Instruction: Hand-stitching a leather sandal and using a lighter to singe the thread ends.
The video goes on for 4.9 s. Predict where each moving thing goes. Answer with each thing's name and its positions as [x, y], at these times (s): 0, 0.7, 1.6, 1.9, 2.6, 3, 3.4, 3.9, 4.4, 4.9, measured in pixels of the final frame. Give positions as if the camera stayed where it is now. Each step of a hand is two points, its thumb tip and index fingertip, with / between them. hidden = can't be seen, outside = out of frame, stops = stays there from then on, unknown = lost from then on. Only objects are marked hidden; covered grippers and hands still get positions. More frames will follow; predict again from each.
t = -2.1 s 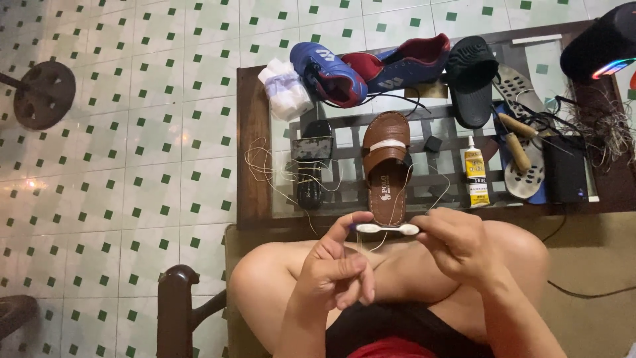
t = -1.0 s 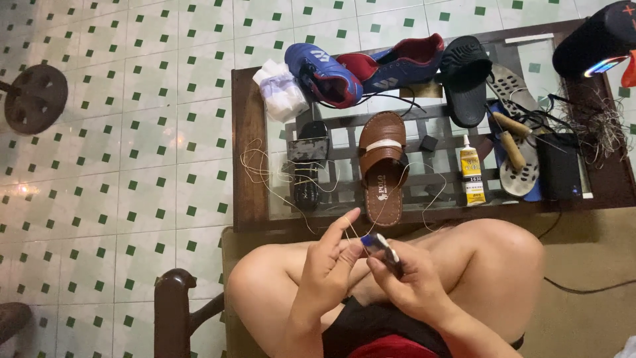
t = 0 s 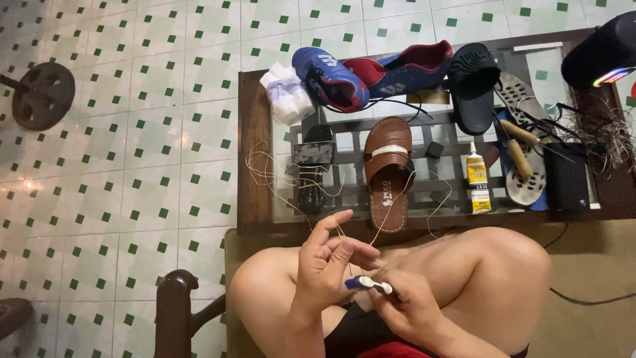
blue and white toothbrush: [382, 287] [405, 163] [384, 160] [376, 165] [365, 164] [369, 180] [380, 136] [368, 140] [374, 141] [377, 143]
cream stitching thread: [347, 249] [358, 154] [356, 143] [354, 147] [344, 159] [343, 164] [358, 160] [362, 160] [367, 169] [366, 150]
left hand: [352, 245]/[349, 214] [367, 173]/[374, 133] [360, 167]/[375, 132] [359, 175]/[374, 134] [345, 184]/[364, 134] [347, 195]/[365, 142] [350, 173]/[347, 127] [351, 187]/[366, 160] [356, 191]/[365, 169] [368, 142]/[373, 142]
right hand: [374, 293]/[368, 290] [420, 166]/[413, 160] [402, 155]/[387, 146] [389, 161]/[378, 153] [371, 165]/[358, 160] [363, 166]/[351, 167] [380, 141]/[370, 145] [368, 158]/[364, 150] [372, 158]/[372, 163] [374, 154]/[368, 152]

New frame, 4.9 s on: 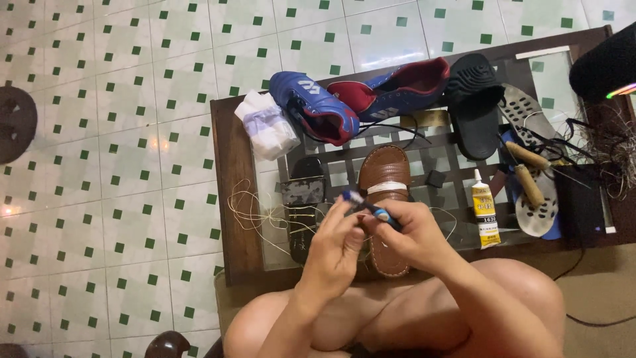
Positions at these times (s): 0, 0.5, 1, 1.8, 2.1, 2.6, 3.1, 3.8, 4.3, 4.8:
blue and white toothbrush: [374, 210] [353, 242] [346, 254] [365, 235] [365, 215] [359, 233] [359, 215] [357, 233] [365, 232] [396, 170]
cream stitching thread: [362, 225] [347, 225] [335, 227] [327, 239] [332, 244] [332, 245] [334, 249] [335, 244] [334, 251] [335, 267]
left hand: [363, 230]/[369, 213] [342, 223]/[353, 216] [326, 225]/[331, 206] [340, 254]/[328, 206] [343, 258]/[330, 211] [348, 268]/[338, 219] [349, 271]/[338, 217] [353, 273]/[342, 217] [351, 277]/[340, 218] [344, 282]/[330, 220]
right hand: [370, 224]/[363, 221] [358, 251]/[353, 251] [351, 259]/[344, 253] [380, 235]/[372, 225] [375, 219]/[373, 210] [364, 227]/[359, 217] [365, 221]/[359, 209] [370, 227]/[359, 216] [376, 230]/[363, 216] [403, 184]/[398, 171]

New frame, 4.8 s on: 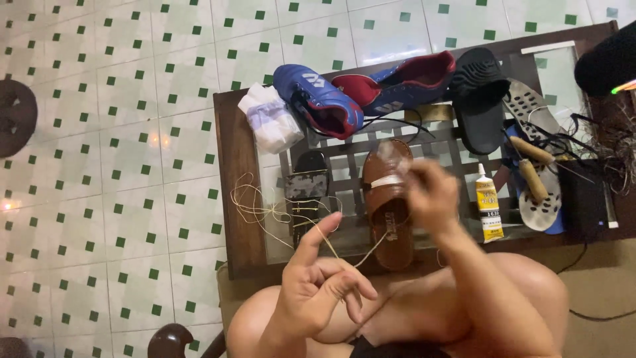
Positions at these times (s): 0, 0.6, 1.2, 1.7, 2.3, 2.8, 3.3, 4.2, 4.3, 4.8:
blue and white toothbrush: [401, 169] [453, 172] stops
cream stitching thread: [343, 263] [364, 253] [370, 258] [362, 269] [360, 278] [358, 279] [361, 286] [361, 292] [361, 291] [352, 294]
left hand: [352, 277]/[338, 215] [361, 268]/[355, 204] [370, 282]/[382, 238] [362, 270]/[369, 248] [359, 270]/[368, 250] [358, 270]/[367, 252] [358, 273]/[368, 256] [356, 274]/[367, 257] [356, 274]/[366, 256] [354, 276]/[361, 258]
right hand: [408, 183]/[403, 169] [384, 228]/[380, 212] [372, 276]/[373, 272] [368, 284]/[366, 285] [368, 302]/[367, 304] [368, 299]/[366, 297] [372, 312]/[368, 308] [376, 333]/[375, 329] [377, 334]/[375, 329] [356, 335]/[339, 297]

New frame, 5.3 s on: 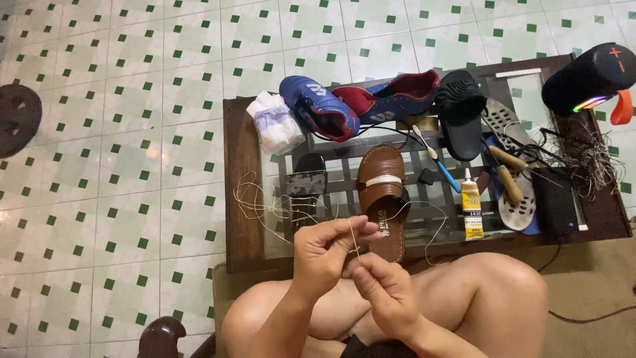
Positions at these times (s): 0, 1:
right hand: [357, 272]/[348, 280] [360, 302]/[352, 309]

